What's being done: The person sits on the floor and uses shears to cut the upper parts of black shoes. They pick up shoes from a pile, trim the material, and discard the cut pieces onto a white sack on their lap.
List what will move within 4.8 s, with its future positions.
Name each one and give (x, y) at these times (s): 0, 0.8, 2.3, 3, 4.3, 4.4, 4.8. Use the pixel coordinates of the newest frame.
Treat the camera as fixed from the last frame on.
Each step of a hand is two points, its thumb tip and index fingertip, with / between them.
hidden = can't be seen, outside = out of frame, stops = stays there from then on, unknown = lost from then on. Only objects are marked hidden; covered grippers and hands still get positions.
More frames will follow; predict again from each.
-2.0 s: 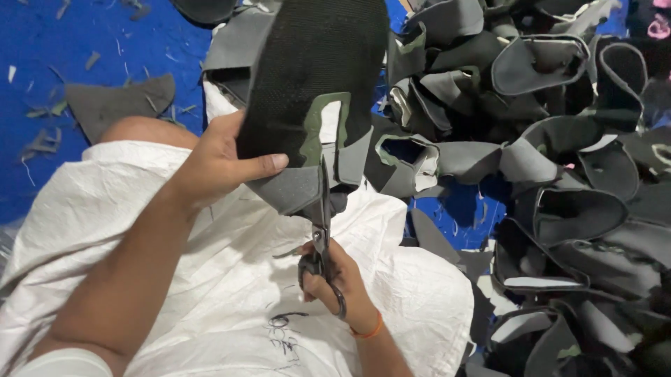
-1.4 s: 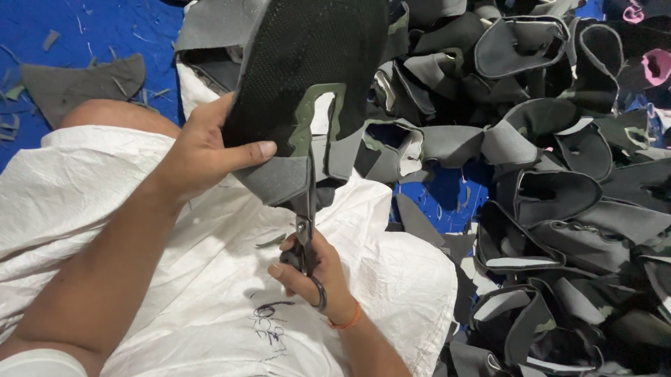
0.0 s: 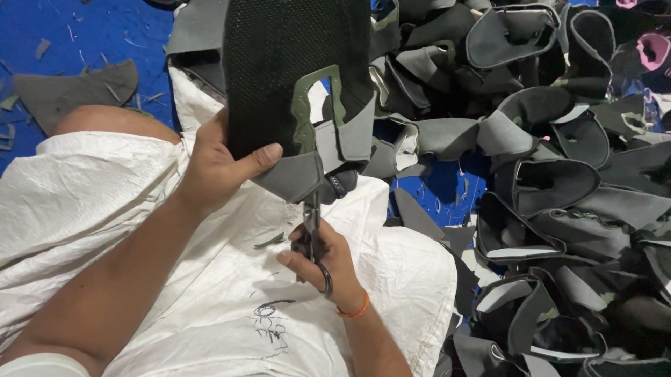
metal shears: (312, 232) (410, 207) (436, 196) (345, 230) (361, 231) (347, 230) (327, 221)
black and grey shoe upper: (298, 103) (339, 161) (344, 186) (346, 154) (315, 170) (298, 160) (268, 153)
left hand: (278, 149)/(274, 119) (304, 192)/(308, 178) (350, 192)/(361, 179) (293, 118)/(347, 112) (284, 136)/(316, 133) (286, 144)/(305, 127) (279, 150)/(288, 119)
right hand: (284, 254)/(295, 236) (364, 212)/(386, 197) (389, 200)/(426, 185) (399, 267)/(315, 249) (360, 272)/(338, 253) (348, 265)/(325, 241) (316, 262)/(307, 231)

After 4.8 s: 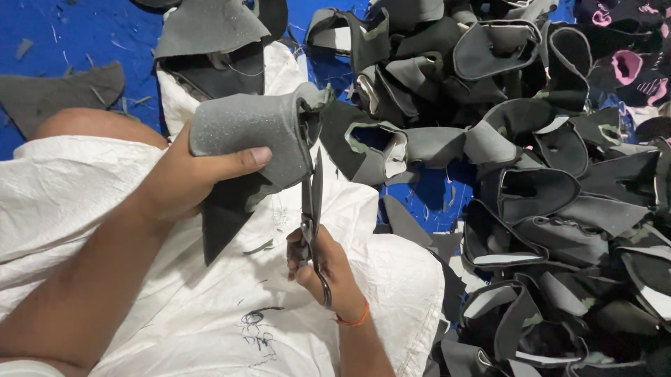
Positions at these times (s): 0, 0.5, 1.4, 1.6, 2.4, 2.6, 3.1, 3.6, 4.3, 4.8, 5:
metal shears: (310, 228) (306, 223) (306, 230) (304, 234) (302, 239) (302, 240) (301, 240) (296, 237) (297, 245) (318, 231) (332, 229)
black and grey shoe upper: (252, 159) (250, 162) (256, 165) (258, 166) (267, 148) (267, 145) (268, 148) (275, 151) (280, 154) (280, 145) (285, 157)
left hand: (262, 156)/(273, 126) (264, 152)/(272, 126) (267, 162)/(276, 133) (270, 172)/(278, 141) (287, 187)/(286, 164) (288, 188)/(286, 167) (286, 190)/(286, 156) (293, 191)/(289, 165) (295, 193)/(297, 181) (292, 179)/(296, 163) (297, 175)/(300, 157)
right hand: (298, 269)/(291, 239) (290, 262)/(287, 230) (280, 274)/(286, 244) (280, 286)/(286, 253) (272, 280)/(283, 261) (274, 269)/(288, 263) (271, 279)/(285, 260) (263, 262)/(282, 259) (264, 260)/(282, 257) (281, 254)/(300, 238) (286, 250)/(305, 242)

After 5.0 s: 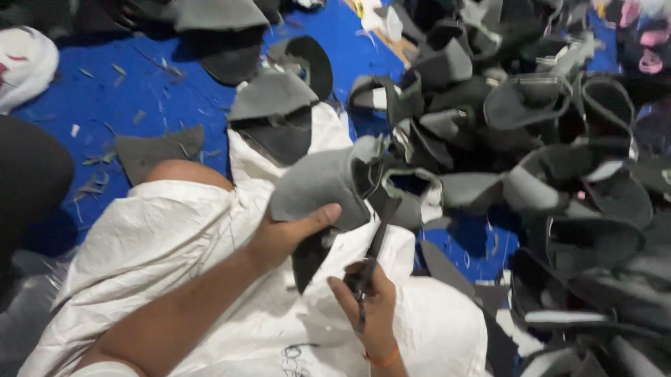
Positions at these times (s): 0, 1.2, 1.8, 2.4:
metal shears: (369, 264) (409, 199) (406, 193) (358, 187)
white woven sack: (262, 306) (238, 259) (199, 277) (228, 219)
left hand: (334, 211)/(337, 197) (286, 163)/(287, 157) (215, 177)/(194, 165) (191, 99)/(192, 97)
right hand: (327, 282)/(344, 276) (379, 219)/(388, 208) (380, 200)/(388, 193) (337, 201)/(349, 185)

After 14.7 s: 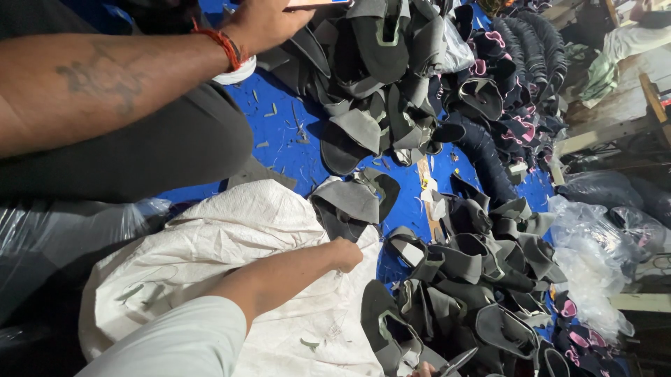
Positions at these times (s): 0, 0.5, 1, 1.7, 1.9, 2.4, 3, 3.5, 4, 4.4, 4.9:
metal shears: hidden hidden (439, 362) (439, 362) (438, 360) (436, 359) (432, 357) (426, 354) (423, 350) stops

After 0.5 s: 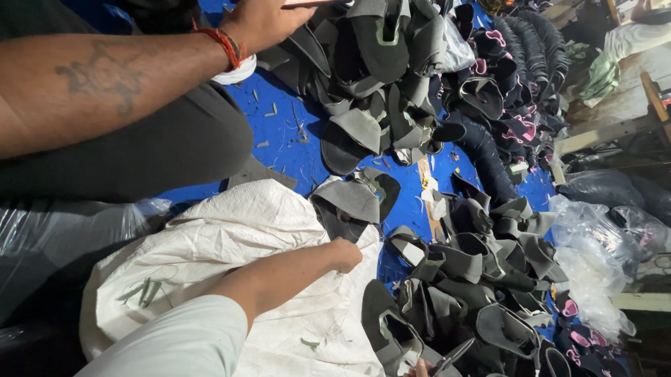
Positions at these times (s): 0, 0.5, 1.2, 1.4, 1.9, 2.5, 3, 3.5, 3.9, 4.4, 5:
metal shears: hidden (439, 364) (439, 365) (437, 363) (436, 361) (432, 360) (426, 357) (423, 352) stops

